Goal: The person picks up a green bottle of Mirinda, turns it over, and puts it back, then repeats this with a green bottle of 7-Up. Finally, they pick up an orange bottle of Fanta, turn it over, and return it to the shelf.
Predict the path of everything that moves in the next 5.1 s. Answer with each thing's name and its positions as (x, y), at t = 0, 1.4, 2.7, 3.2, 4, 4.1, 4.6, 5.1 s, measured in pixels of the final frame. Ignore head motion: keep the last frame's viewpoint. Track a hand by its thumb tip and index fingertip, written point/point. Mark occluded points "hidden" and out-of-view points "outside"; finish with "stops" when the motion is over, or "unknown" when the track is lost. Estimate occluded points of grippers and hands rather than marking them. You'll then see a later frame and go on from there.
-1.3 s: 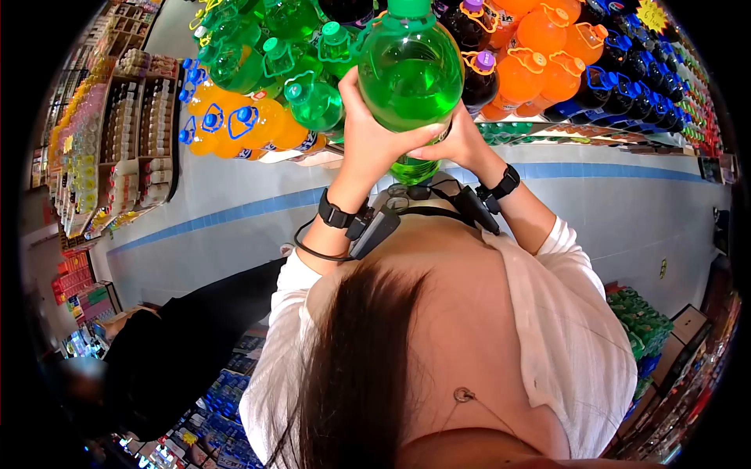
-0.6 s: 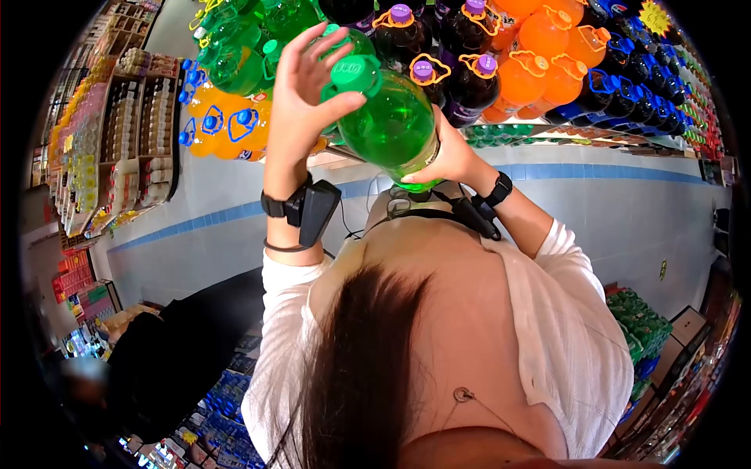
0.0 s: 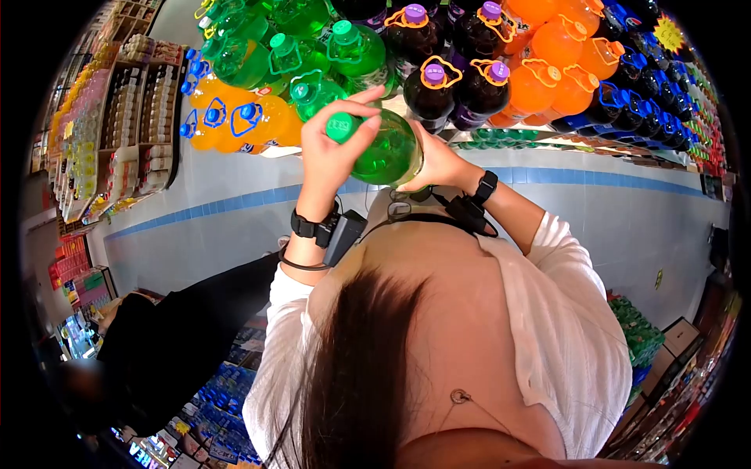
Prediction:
green Mirinda bottle without handle: (381, 147) (374, 88) (377, 98) stops
green Mirinda bottle with handle: (357, 57) (357, 57) (357, 57) (357, 57) (361, 48) (362, 47) (361, 41) outside
left hand: (376, 121)/(376, 113) (384, 76)/(376, 78) (371, 94)/(376, 76) (359, 45)/(324, 26) (365, 22)/(358, 21) (363, 21)/(357, 21) (365, 11)/(356, 13) outside
right hand: (402, 189)/(393, 121) (382, 115)/(387, 114) (392, 111)/(385, 116) (428, 100)/(414, 102) (371, 105)/(367, 74) (373, 100)/(370, 76) (369, 95)/(368, 77) (364, 96)/(369, 75)

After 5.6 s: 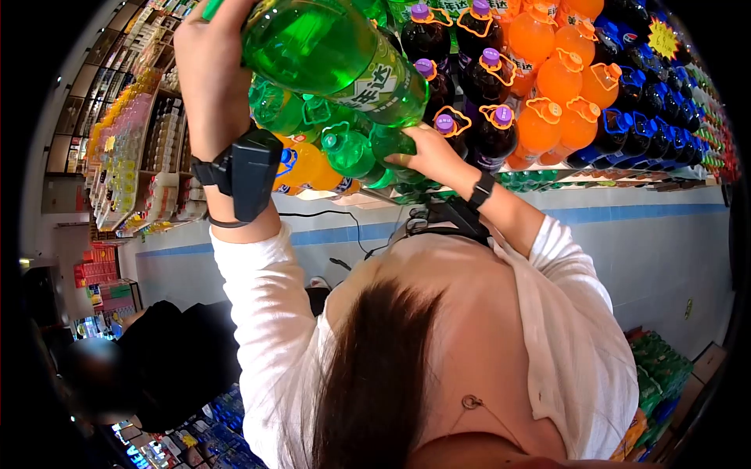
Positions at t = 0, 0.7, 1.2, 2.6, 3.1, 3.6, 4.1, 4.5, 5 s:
green Mirinda bottle with handle: (338, 61) (429, 113) (430, 114) (409, 147) (392, 150) (419, 124) (393, 121) (388, 125) (402, 145)
left hand: outside outside (290, 24)/(315, 6) (374, 146)/(399, 115) (346, 172)/(384, 121) (415, 173)/(377, 109) (428, 148)/(395, 114) (413, 151)/(383, 116) (395, 179)/(403, 126)
right hand: (390, 160)/(391, 125) (473, 197)/(440, 91) (479, 201)/(429, 132) (484, 193)/(452, 141) (490, 209)/(433, 171) (473, 210)/(445, 141) (437, 211)/(453, 126) (448, 203)/(454, 130) (471, 200)/(437, 146)

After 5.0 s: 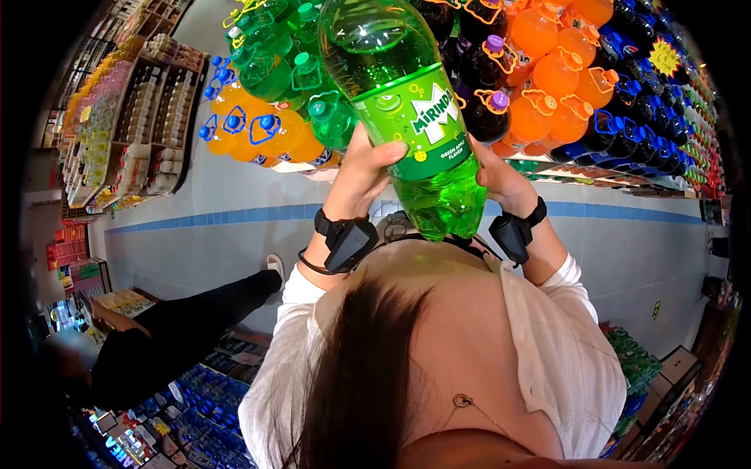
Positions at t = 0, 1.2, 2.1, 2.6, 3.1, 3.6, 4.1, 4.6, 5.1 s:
green Mirinda bottle with handle: (405, 115) (398, 46) (344, 37) (353, 46) (364, 59) (380, 76) (379, 74) (373, 72) (370, 70)
right hand: (477, 176)/(437, 121) (411, 109)/(442, 29) (364, 81)/(372, 31) (371, 85)/(382, 55) (372, 112)/(385, 103) (376, 116)/(384, 102) (377, 115)/(384, 101) (372, 115)/(384, 101) (370, 114)/(380, 96)

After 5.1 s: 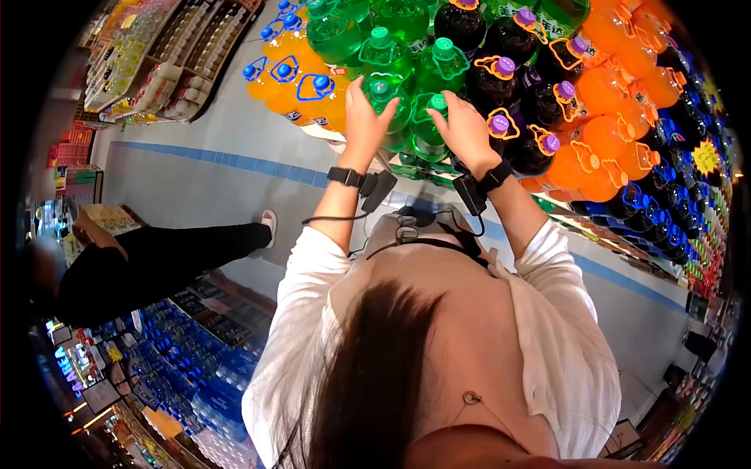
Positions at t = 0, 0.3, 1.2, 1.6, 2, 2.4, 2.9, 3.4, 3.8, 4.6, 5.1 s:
green 7-Up bottle: (386, 108) (386, 108) (377, 104) (372, 102) (373, 103) (369, 110) (352, 136) (428, 141) (511, 149) (505, 134) (471, 150)
left hand: (396, 101)/(361, 77) (406, 93)/(375, 74) (399, 96)/(387, 82) (397, 96)/(385, 86) (396, 105)/(384, 95) (387, 109)/(374, 102) (375, 116)/(362, 100) (386, 91)/(368, 30) (429, 208)/(433, 109) (477, 180)/(446, 108) (409, 145)/(446, 126)
right hand: (430, 112)/(445, 98) (430, 112)/(445, 97) (382, 112)/(405, 89) (377, 114)/(401, 89) (381, 123)/(401, 96) (376, 137)/(394, 99) (373, 192)/(375, 109) (423, 180)/(429, 93) (503, 151)/(483, 95) (477, 128)/(496, 92) (522, 139)/(498, 115)

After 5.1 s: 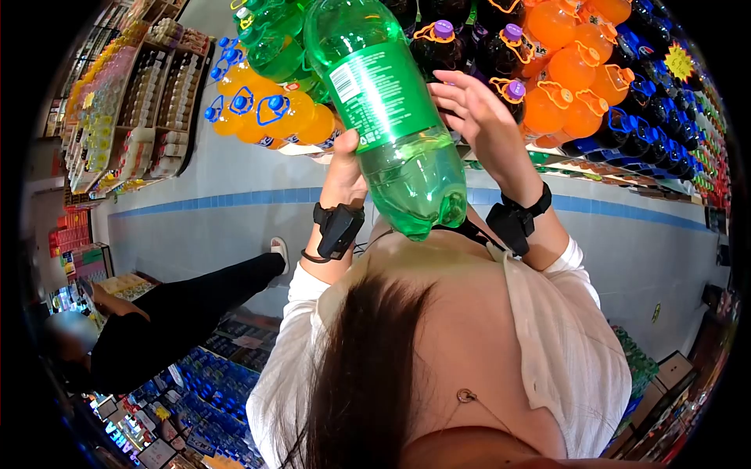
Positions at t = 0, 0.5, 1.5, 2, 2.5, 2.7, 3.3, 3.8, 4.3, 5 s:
green 7-Up bottle: (385, 111) (385, 116) (397, 92) (380, 91) (382, 124) (390, 138) (370, 153) (338, 151) (335, 122) (339, 108)
left hand: (353, 132)/(394, 103) (357, 156)/(390, 109) (430, 134)/(382, 72) (418, 128)/(374, 82) (409, 182)/(370, 116) (407, 197)/(369, 122) (392, 206)/(368, 138) (372, 175)/(310, 136) (361, 136)/(312, 112) (362, 122)/(317, 103)
right hand: (468, 88)/(439, 75) (452, 153)/(402, 106) (408, 156)/(427, 81) (403, 166)/(428, 85) (404, 144)/(393, 41) (389, 149)/(365, 76) (347, 163)/(335, 124) (317, 158)/(318, 127) (317, 124)/(321, 101) (325, 109)/(325, 90)

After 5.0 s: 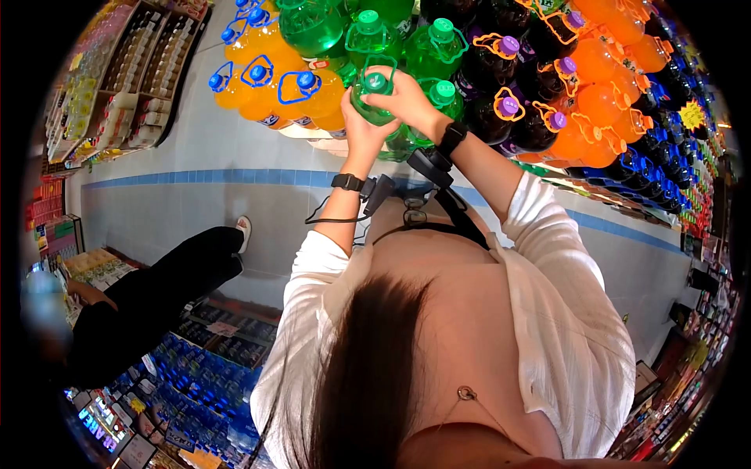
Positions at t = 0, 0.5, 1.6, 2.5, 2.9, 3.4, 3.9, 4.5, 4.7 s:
green 7-Up bottle: (377, 100) (378, 97) (374, 90) (377, 91) (352, 99) stops
green 7-Up bottle: (312, 25) (312, 25) (312, 25) (312, 25) (312, 25) (312, 25) (311, 30) (273, 5) outside
left hand: (398, 119)/(350, 88) (400, 116)/(353, 87) (390, 113)/(359, 77) (384, 104)/(359, 75) (362, 121)/(352, 75) (276, 113)/(279, 97) (274, 110)/(280, 98) (270, 80)/(255, 55) (275, 65)/(235, 29)
right hand: (366, 99)/(366, 77) (367, 97)/(372, 76) (368, 95)/(397, 63) (368, 95)/(394, 59) (320, 56)/(350, 13) (279, 17)/outside (295, 14)/outside outside outside

